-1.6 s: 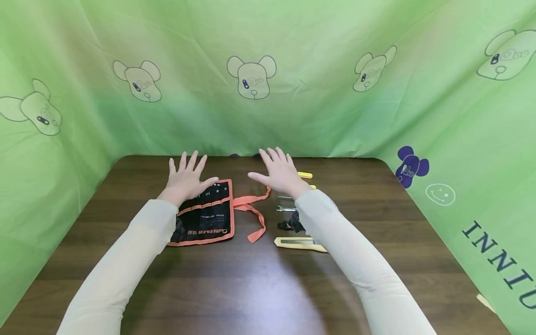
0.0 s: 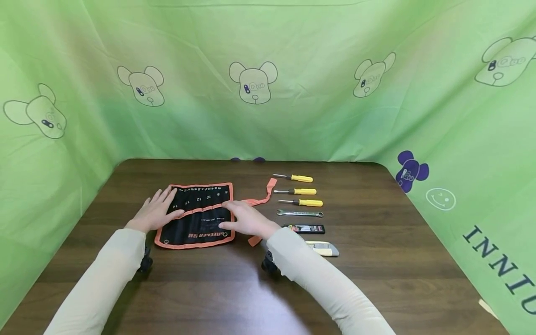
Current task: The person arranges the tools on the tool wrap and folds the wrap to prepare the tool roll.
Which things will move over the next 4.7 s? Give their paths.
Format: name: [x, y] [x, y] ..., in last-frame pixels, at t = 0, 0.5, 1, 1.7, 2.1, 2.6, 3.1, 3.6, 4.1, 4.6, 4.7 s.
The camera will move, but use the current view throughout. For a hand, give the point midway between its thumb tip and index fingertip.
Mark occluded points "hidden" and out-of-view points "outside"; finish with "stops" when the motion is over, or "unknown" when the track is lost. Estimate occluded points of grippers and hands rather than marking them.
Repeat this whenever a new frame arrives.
black tool wrap with orange trim: [198, 215] [198, 215] [198, 214] [199, 214] [201, 215] [206, 218] [211, 221] [214, 226] [220, 222] stops
left hand: [193, 199] [189, 205] [189, 207] [188, 210] [189, 210] [192, 211] [197, 218] [201, 228] [208, 226] stops
right hand: [235, 214] [238, 230] [240, 232] [246, 229] [252, 223] [254, 219] [255, 216] [256, 213] [257, 215] [261, 221] [261, 221]

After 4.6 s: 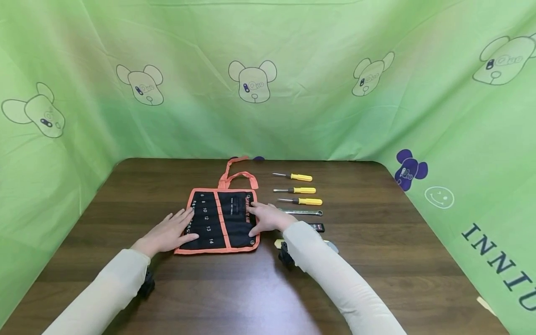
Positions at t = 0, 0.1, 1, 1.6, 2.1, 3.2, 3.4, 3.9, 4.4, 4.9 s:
pale yellow utility knife: [280, 244] [280, 244] [280, 244] [280, 244] [280, 244] [280, 244] [280, 244] [280, 244] [303, 245] [303, 246]
right hand: [261, 220] [261, 220] [264, 213] [273, 203] [287, 205] [321, 228] [325, 233] [329, 242] [330, 247] [330, 248]

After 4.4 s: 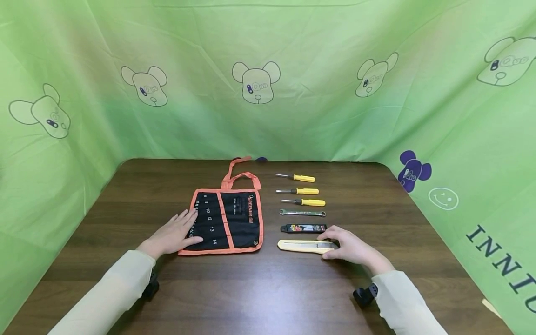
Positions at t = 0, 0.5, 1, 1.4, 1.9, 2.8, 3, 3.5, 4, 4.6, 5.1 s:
pale yellow utility knife: [308, 246] [308, 246] [307, 245] [298, 232] [278, 226] [263, 236] [260, 237] [251, 239] [241, 240] stops
right hand: [333, 249] [333, 249] [333, 247] [323, 235] [304, 228] [289, 235] [286, 236] [276, 239] [265, 241] [257, 241] [254, 241]

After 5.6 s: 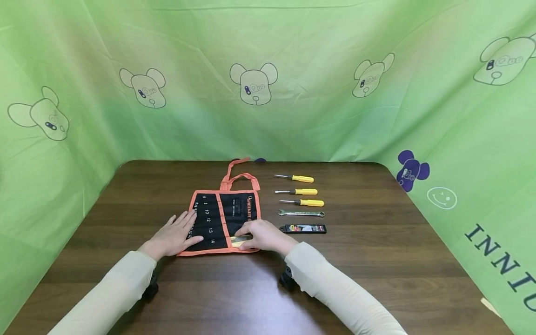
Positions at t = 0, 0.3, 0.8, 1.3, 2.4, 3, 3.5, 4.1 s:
right hand: [251, 242] [250, 242] [258, 223] [276, 203] [319, 209] [325, 220] [324, 226] [323, 229]

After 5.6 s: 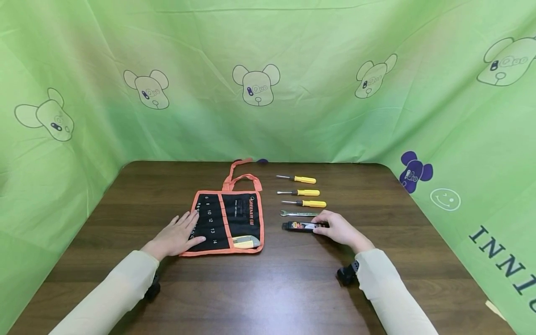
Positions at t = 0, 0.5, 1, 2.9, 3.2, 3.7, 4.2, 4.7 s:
black blade case with colorful label: [305, 227] [302, 215] [288, 205] [250, 225] [246, 225] stops
right hand: [327, 227] [324, 217] [309, 207] [271, 225] [268, 223] [267, 225] [268, 227] [267, 230]

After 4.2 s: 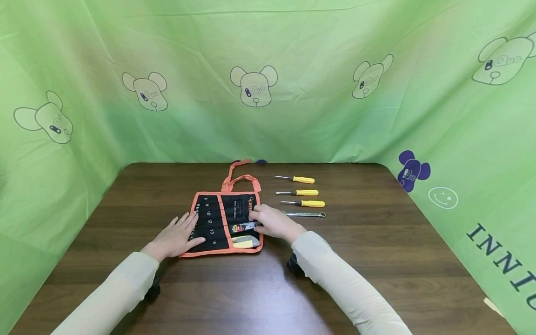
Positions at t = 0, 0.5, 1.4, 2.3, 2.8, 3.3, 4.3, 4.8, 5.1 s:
black blade case with colorful label: [245, 226] [243, 228] [243, 228] [236, 228] stops
right hand: [267, 227] [266, 230] [266, 230] [255, 230] [247, 230] [256, 227] [255, 229] [248, 230] [248, 231]

